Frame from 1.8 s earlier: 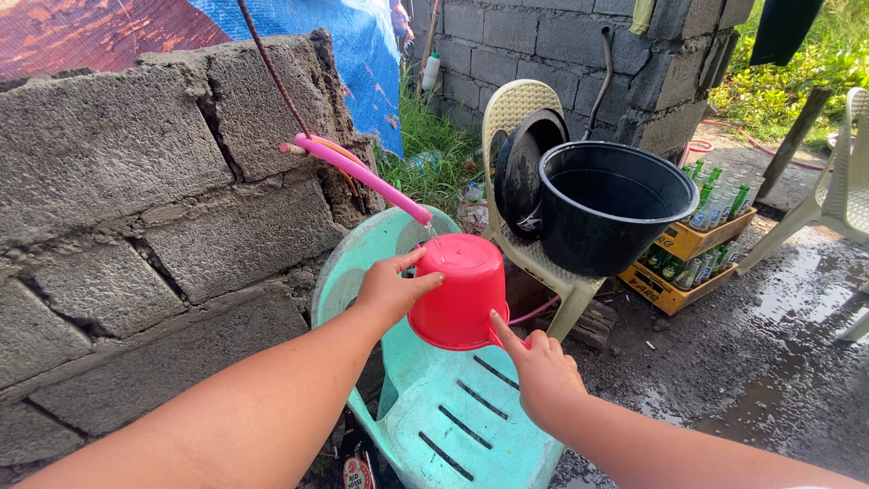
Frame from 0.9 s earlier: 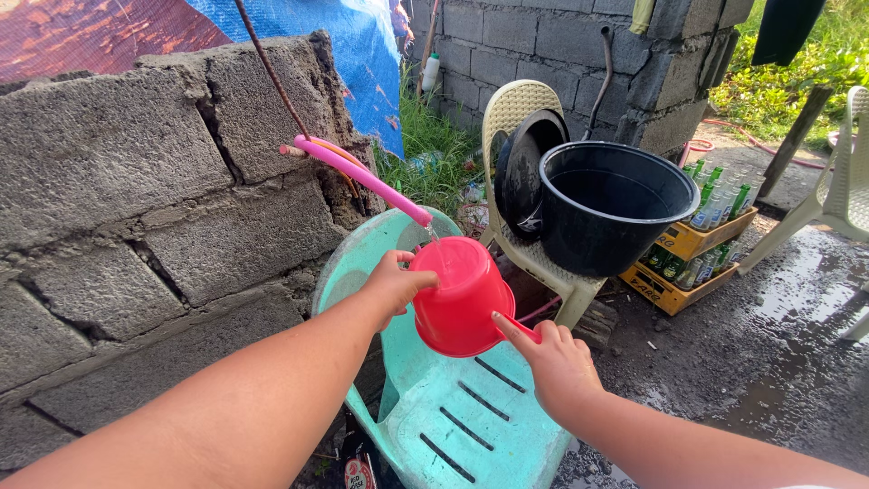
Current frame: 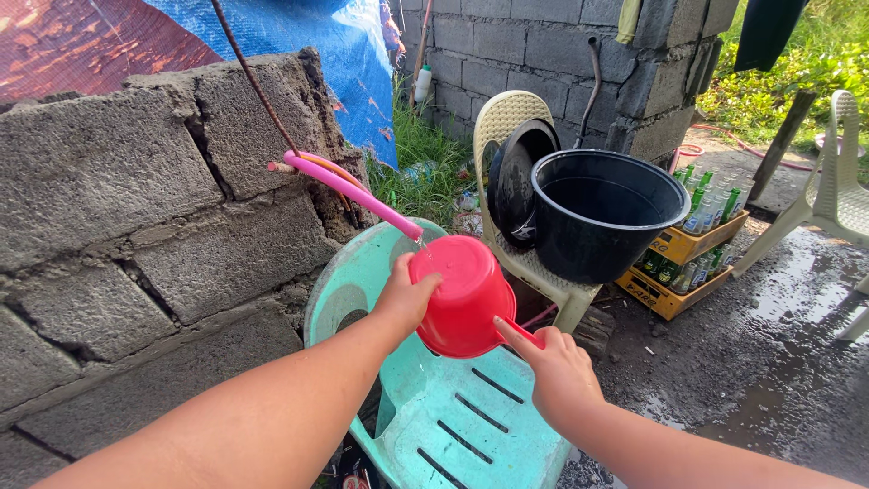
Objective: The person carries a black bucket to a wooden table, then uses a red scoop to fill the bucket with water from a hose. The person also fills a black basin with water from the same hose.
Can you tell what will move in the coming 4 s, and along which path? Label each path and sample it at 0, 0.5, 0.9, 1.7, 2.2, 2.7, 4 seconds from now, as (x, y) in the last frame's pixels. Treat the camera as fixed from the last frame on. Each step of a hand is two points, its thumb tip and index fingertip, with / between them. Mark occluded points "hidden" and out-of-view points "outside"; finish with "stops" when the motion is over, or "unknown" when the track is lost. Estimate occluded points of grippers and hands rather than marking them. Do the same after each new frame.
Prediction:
red plastic scoop: (462, 296) (445, 324) (436, 326) (466, 273) (475, 306) (473, 311) (482, 287)
left hand: (436, 276)/(412, 254) (415, 267)/(416, 267) (400, 266)/(404, 263) (411, 245)/(433, 247) (426, 271)/(451, 283) (428, 317)/(433, 323) (435, 300)/(438, 316)
right hand: (556, 379)/(494, 322) (553, 389)/(483, 348) (531, 400)/(479, 344) (506, 360)/(498, 327) (516, 282)/(524, 289) (472, 322)/(522, 245) (485, 337)/(479, 242)

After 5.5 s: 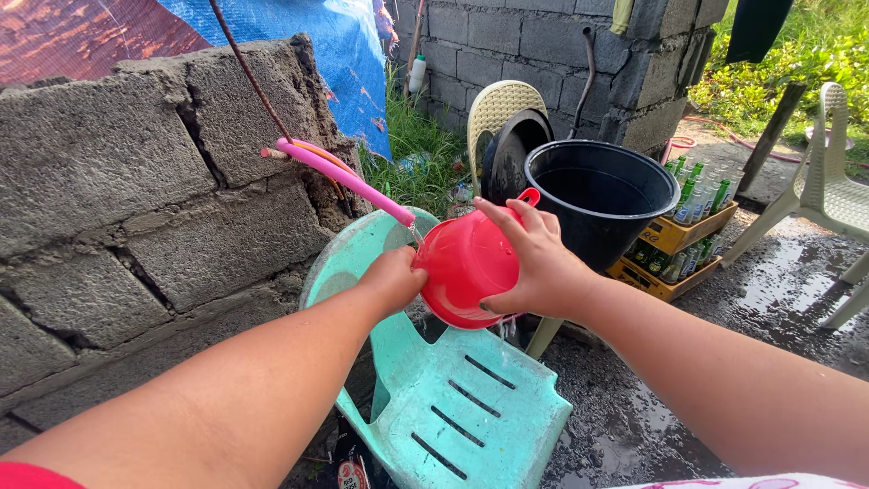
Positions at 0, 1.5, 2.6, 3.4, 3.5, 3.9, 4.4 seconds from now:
red plastic scoop: (470, 269) (471, 257) (474, 256) (437, 276) (423, 279) (418, 301) (432, 296)
left hand: (420, 273)/(417, 268) (417, 263)/(421, 283) (439, 285)/(439, 251) (382, 274)/(404, 267) (372, 290)/(391, 275) (369, 309)/(384, 309) (425, 321)/(417, 323)
right hand: (490, 312)/(477, 205) (466, 296)/(478, 195) (463, 273)/(515, 190) (510, 305)/(509, 294) (501, 344)/(505, 307) (508, 367)/(499, 346) (509, 313)/(508, 351)

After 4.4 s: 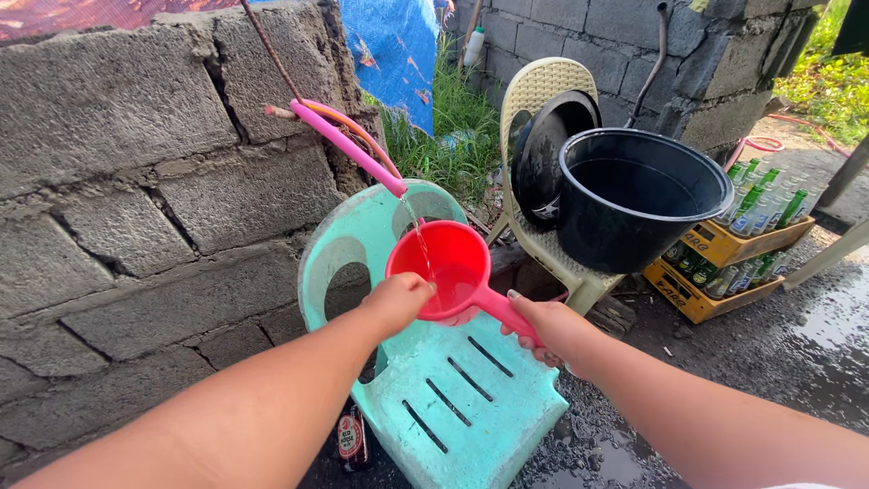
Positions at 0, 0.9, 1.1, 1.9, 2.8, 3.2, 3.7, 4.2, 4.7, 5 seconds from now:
red plastic scoop: (440, 270) (486, 250) (491, 258) (549, 233) (537, 243) (522, 259) (360, 330) (326, 321) (432, 295) (436, 267)
deep black basin: (638, 198) (638, 198) (638, 198) (635, 183) (652, 221) (653, 241) (557, 292) (509, 340) (549, 342) (549, 342)
left hand: (431, 294)/(425, 295) (448, 252)/(467, 242) (461, 233)/(479, 236) (547, 229)/(531, 223) (533, 230)/(519, 232) (519, 229)/(505, 242) (395, 303)/(382, 312) (375, 320)/(362, 323) (418, 284)/(414, 287) (393, 267)/(412, 240)
right hand: (512, 297)/(506, 334) (496, 342)/(512, 327) (544, 302)/(548, 304) (652, 218)/(655, 244) (663, 269)/(658, 274) (673, 300)/(669, 305) (614, 336)/(613, 337) (560, 356)/(554, 355) (525, 320)/(509, 313) (489, 319)/(475, 341)

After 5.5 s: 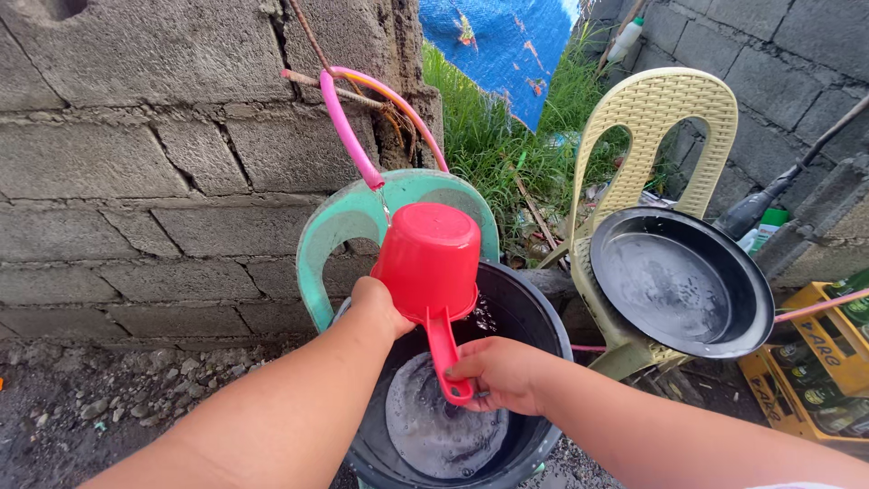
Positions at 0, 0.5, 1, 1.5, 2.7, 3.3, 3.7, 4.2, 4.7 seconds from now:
red plastic scoop: (429, 262) (409, 279) (455, 262) (812, 232) outside outside outside outside outside
left hand: (386, 268)/(411, 243) (326, 276)/(369, 293) (394, 240)/(425, 245) (712, 203)/(726, 197) outside outside outside outside outside
right hand: (446, 367)/(441, 365) (483, 349)/(475, 323) (540, 348)/(529, 312) (807, 387)/(809, 338) outside outside outside outside outside

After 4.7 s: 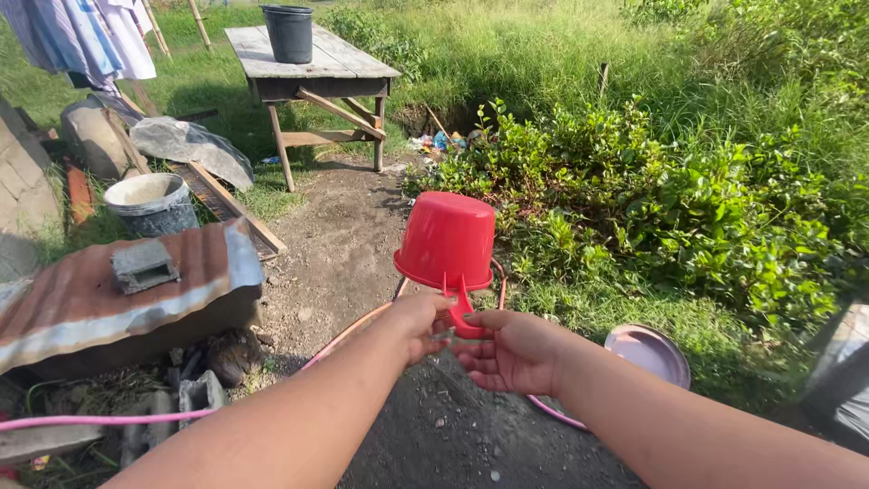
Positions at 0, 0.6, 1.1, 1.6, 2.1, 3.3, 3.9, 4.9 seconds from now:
red plastic scoop: (448, 243) (418, 132) (385, 91) (368, 51) (365, 37) (342, 53) (343, 50) (340, 30)
black bucket with wire handle: (288, 34) (288, 34) (288, 34) (288, 34) (288, 34) (305, 40) (298, 32) (301, 26)
left hand: (452, 299)/(456, 299) (395, 195)/(384, 184) (327, 165)/(306, 155) (338, 103)/(322, 96) (352, 76)/(342, 69) (333, 76)/(333, 73) (325, 69)/(324, 68) (311, 58)/(303, 52)
right hand: (473, 320)/(462, 335) (443, 172)/(441, 181) (406, 125)/(404, 132) (387, 89)/(386, 93) (383, 70)/(382, 72) (356, 81)/(355, 83) (355, 74)/(357, 78) (328, 56)/(328, 55)

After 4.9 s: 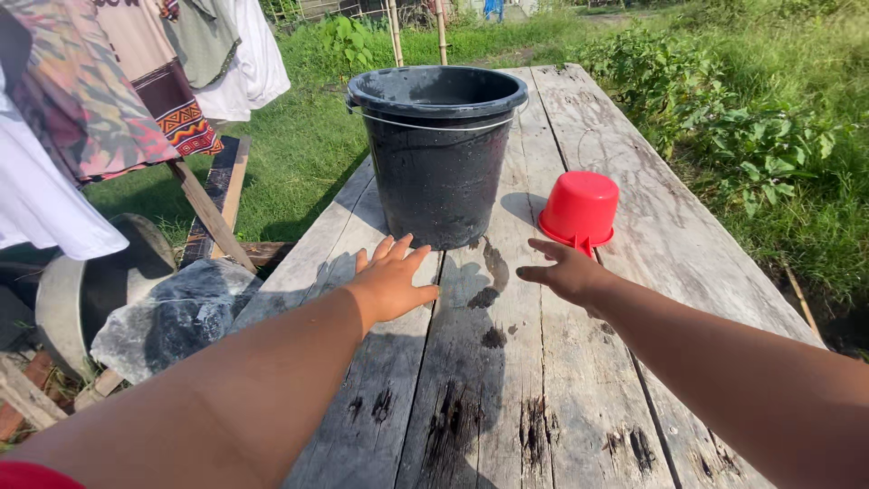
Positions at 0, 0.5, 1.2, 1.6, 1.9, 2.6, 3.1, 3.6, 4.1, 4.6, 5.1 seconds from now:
left hand: (435, 296)/(424, 247) (137, 483)/(88, 422) unknown
right hand: (519, 275)/(531, 242) (280, 427)/(279, 356) unknown

